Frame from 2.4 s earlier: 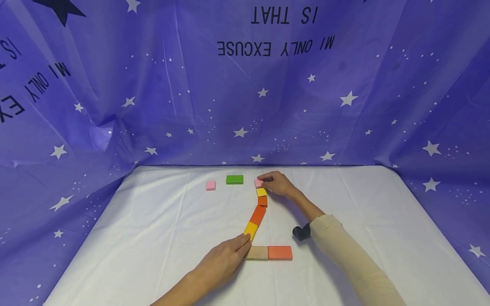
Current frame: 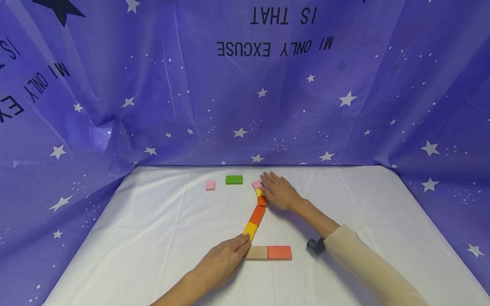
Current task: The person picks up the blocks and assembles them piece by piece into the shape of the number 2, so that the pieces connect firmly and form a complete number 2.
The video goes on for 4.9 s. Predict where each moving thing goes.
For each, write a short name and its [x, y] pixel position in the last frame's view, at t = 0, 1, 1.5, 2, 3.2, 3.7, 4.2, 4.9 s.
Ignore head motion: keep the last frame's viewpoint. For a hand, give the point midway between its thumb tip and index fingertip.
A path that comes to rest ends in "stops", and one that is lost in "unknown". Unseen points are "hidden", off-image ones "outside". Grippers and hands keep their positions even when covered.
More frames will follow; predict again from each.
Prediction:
green rectangular block: [234, 179] [234, 179] [234, 179] [234, 179] [238, 179] [246, 181] stops
left hand: [245, 250] [246, 250] [248, 234] [238, 186] [237, 178] [245, 180] stops

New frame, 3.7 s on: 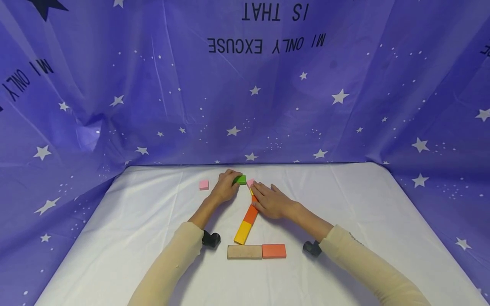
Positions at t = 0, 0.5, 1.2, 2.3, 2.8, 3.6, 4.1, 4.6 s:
small pink block: [204, 184] [204, 184] [204, 184] [204, 184] [204, 184] [205, 184] [215, 182] [221, 181]
left hand: [239, 179] [239, 179] [239, 178] [235, 175] [208, 176] [203, 184] [213, 183] [221, 182]

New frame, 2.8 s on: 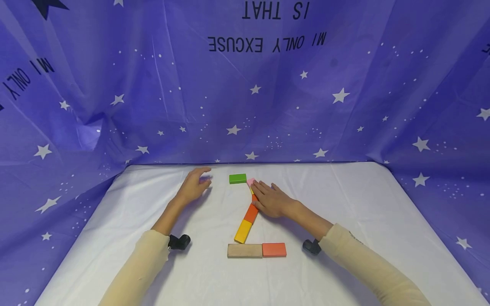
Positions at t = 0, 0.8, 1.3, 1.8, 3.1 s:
small pink block: [204, 183] [205, 183] [215, 181] [222, 180] [225, 180]
left hand: [208, 175] [204, 183] [213, 182] [221, 181] [223, 180]

